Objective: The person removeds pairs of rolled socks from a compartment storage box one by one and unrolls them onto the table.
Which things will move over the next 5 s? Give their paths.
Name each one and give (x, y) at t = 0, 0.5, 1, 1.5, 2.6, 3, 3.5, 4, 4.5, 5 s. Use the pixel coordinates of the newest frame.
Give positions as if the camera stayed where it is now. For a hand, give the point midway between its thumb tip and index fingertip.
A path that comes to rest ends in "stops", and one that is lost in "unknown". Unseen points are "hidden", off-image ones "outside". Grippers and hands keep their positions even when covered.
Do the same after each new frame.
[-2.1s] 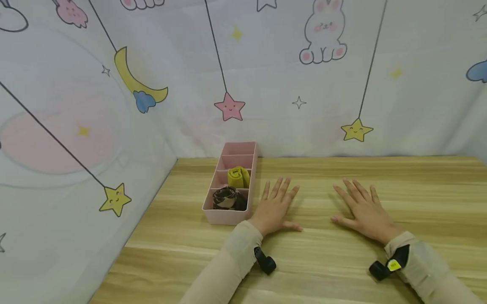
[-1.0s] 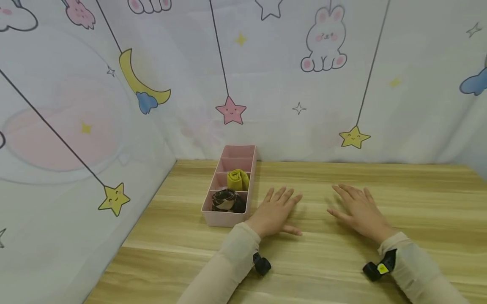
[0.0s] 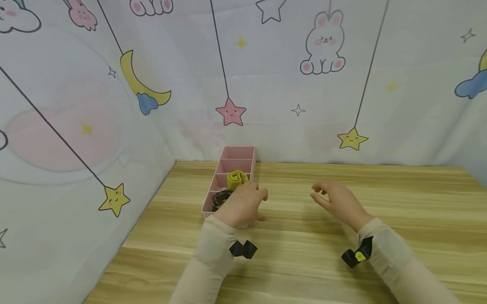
brown argyle pair of socks: (221, 199) (221, 199) (221, 199) (221, 199) (226, 199) (227, 196) (232, 190) (249, 184) (269, 187) (280, 205)
left hand: (261, 208) (234, 204) (218, 200) (214, 203) (213, 203) (213, 204) (217, 201) (226, 194) (235, 195) (247, 200)
right hand: (306, 192) (284, 191) (258, 191) (228, 194) (222, 198) (226, 192) (231, 182) (249, 177) (270, 183) (281, 198)

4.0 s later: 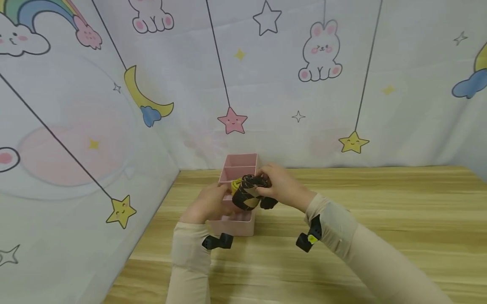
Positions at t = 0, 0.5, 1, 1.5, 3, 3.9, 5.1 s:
brown argyle pair of socks: (252, 193) (272, 194) (283, 212) (290, 224) (314, 221) (314, 221) (309, 219)
left hand: (230, 201) (239, 201) (251, 207) (265, 208) (297, 216) (296, 215) (296, 242)
right hand: (252, 184) (273, 189) (285, 203) (294, 213) (310, 213) (307, 213) (304, 201)

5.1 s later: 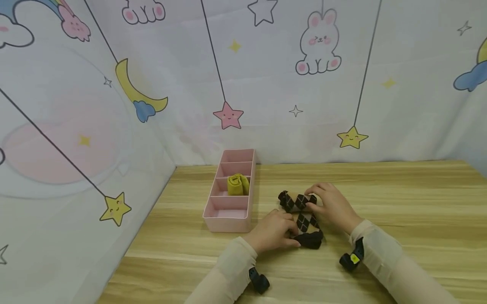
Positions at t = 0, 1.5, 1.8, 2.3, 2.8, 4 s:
right hand: (301, 198) (298, 199) (297, 197) (296, 190) (294, 184) (289, 185)

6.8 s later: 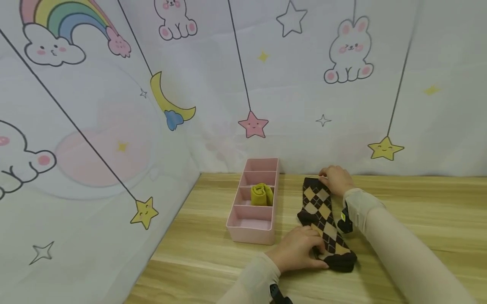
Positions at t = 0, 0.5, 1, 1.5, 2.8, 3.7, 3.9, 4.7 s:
brown argyle pair of socks: (322, 223) (324, 222) (322, 223) (325, 223) (340, 217) (343, 219) (342, 220) (346, 229)
left hand: (320, 258) (319, 254) (317, 255) (317, 252) (344, 253) (356, 262) (356, 265) (345, 255)
right hand: (314, 177) (319, 181) (316, 184) (316, 180) (334, 176) (341, 182) (339, 184) (343, 181)

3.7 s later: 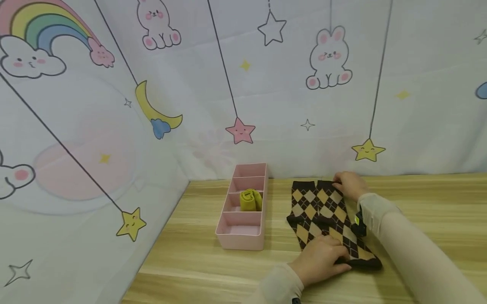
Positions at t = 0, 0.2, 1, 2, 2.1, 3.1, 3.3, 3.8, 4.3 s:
brown argyle pair of socks: (323, 220) (323, 221) (327, 230) stops
left hand: (343, 261) (343, 264) (333, 255) (278, 228) (269, 226) (231, 223) stops
right hand: (327, 184) (326, 185) (329, 183) (309, 179) (302, 179) (258, 190) (250, 193) (244, 199) (241, 199)

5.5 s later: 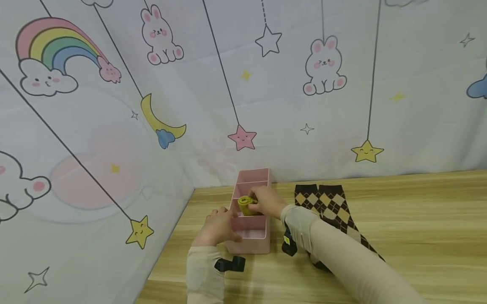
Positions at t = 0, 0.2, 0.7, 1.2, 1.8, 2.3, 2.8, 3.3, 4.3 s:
yellow rolled pair of socks: (247, 205) (249, 203) (256, 188) (275, 183) (295, 195) (316, 204) (339, 211) (357, 223) (386, 233)
left hand: (236, 227) (237, 225) (244, 220) (259, 216) (273, 210) (288, 214) (301, 219) (321, 226) (368, 240)
right hand: (245, 202) (246, 197) (253, 181) (272, 178) (292, 188) (314, 196) (338, 204) (355, 214) (384, 224)

